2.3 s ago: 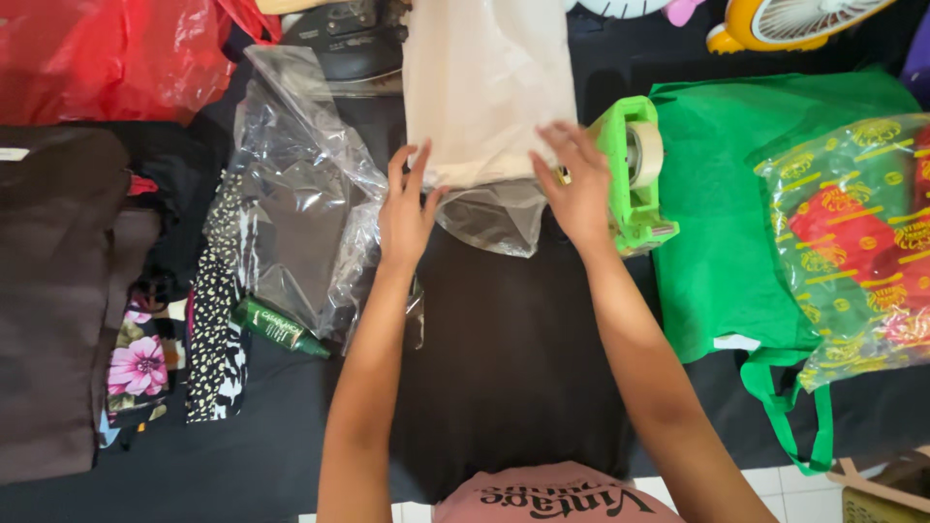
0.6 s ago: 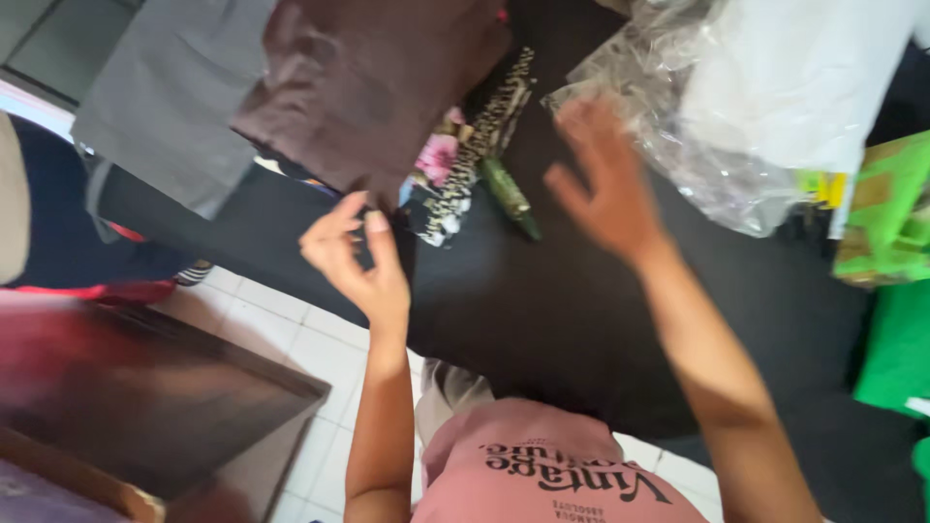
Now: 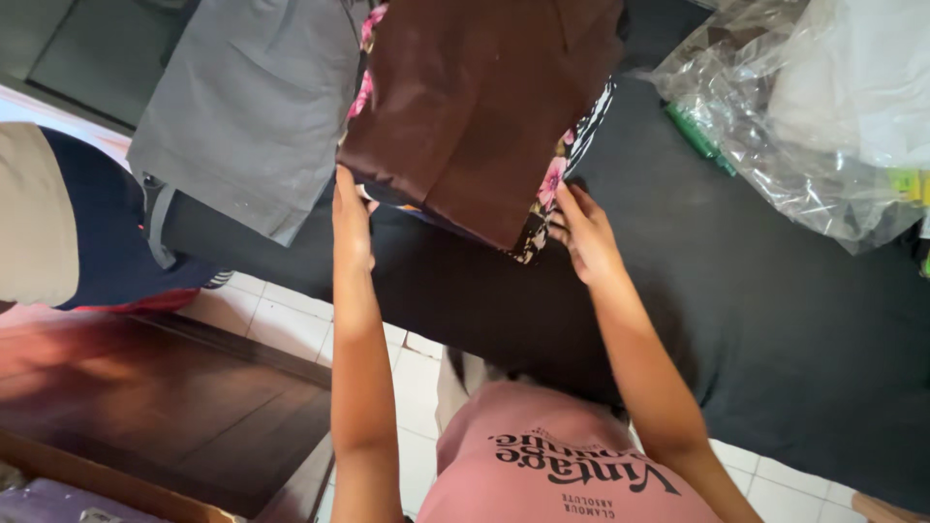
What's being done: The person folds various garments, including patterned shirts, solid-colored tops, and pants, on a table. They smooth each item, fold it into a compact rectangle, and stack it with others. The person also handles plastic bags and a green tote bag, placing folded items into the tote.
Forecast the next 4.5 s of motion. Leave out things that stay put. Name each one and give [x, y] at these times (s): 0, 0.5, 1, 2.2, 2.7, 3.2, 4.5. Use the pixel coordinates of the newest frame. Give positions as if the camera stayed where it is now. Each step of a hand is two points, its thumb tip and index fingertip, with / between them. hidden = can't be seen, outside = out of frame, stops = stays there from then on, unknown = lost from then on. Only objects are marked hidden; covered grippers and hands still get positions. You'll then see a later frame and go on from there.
stack of folded clothes with brown shirt on top: [472, 109] [496, 106] [493, 114] [735, 192] [739, 189] [790, 210] [790, 210]
left hand: [338, 165]/[362, 161] [385, 181]/[398, 196] [359, 124]/[388, 127] [631, 200]/[622, 213] [648, 193]/[638, 186] [706, 192]/[699, 148] outside
right hand: [559, 192]/[555, 185] [573, 177]/[571, 174] [595, 139]/[572, 151] [852, 268]/[825, 240] [838, 259]/[811, 235] outside outside

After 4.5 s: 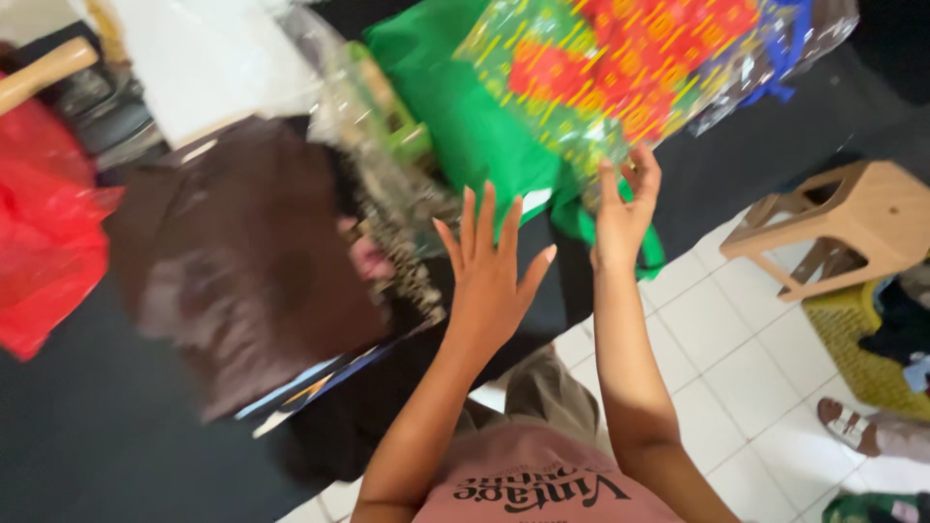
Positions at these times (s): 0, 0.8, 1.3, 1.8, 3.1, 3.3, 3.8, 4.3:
clear plastic bag: [381, 145] [381, 145] [381, 145] [381, 145] [381, 145] [381, 145] [221, 231] [181, 299]
red and yellow printed plastic bag: [618, 65] [664, 55] [430, 109] outside outside stops
green tote bag: [472, 109] [472, 109] [472, 109] [472, 109] [472, 109] [472, 109] [472, 109] [344, 125]
left hand: [551, 253]/[515, 198] [636, 220]/[596, 172] [385, 205]/[267, 179] outside [141, 185]/[93, 115] [188, 208]/[122, 132] [274, 230]/[255, 195] [312, 213]/[248, 215]
right hand: [604, 164]/[633, 145] [672, 97]/[681, 85] [480, 25]/[468, 8] outside [226, 121]/[211, 70] [246, 244]/[188, 136] [311, 275]/[301, 271] [428, 121]/[463, 75]

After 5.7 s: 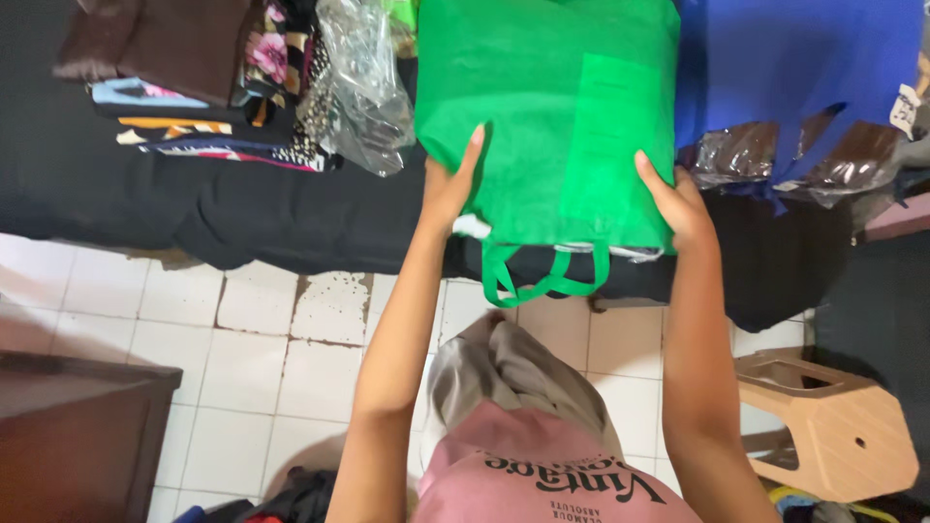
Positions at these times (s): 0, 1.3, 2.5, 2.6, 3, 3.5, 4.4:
green tote bag: [552, 116] [367, 402] outside outside outside outside outside
left hand: [480, 139]/[469, 128] [345, 375]/[291, 370] outside outside outside outside outside
right hand: [645, 155]/[649, 169] [500, 349]/[509, 311] outside outside outside outside outside

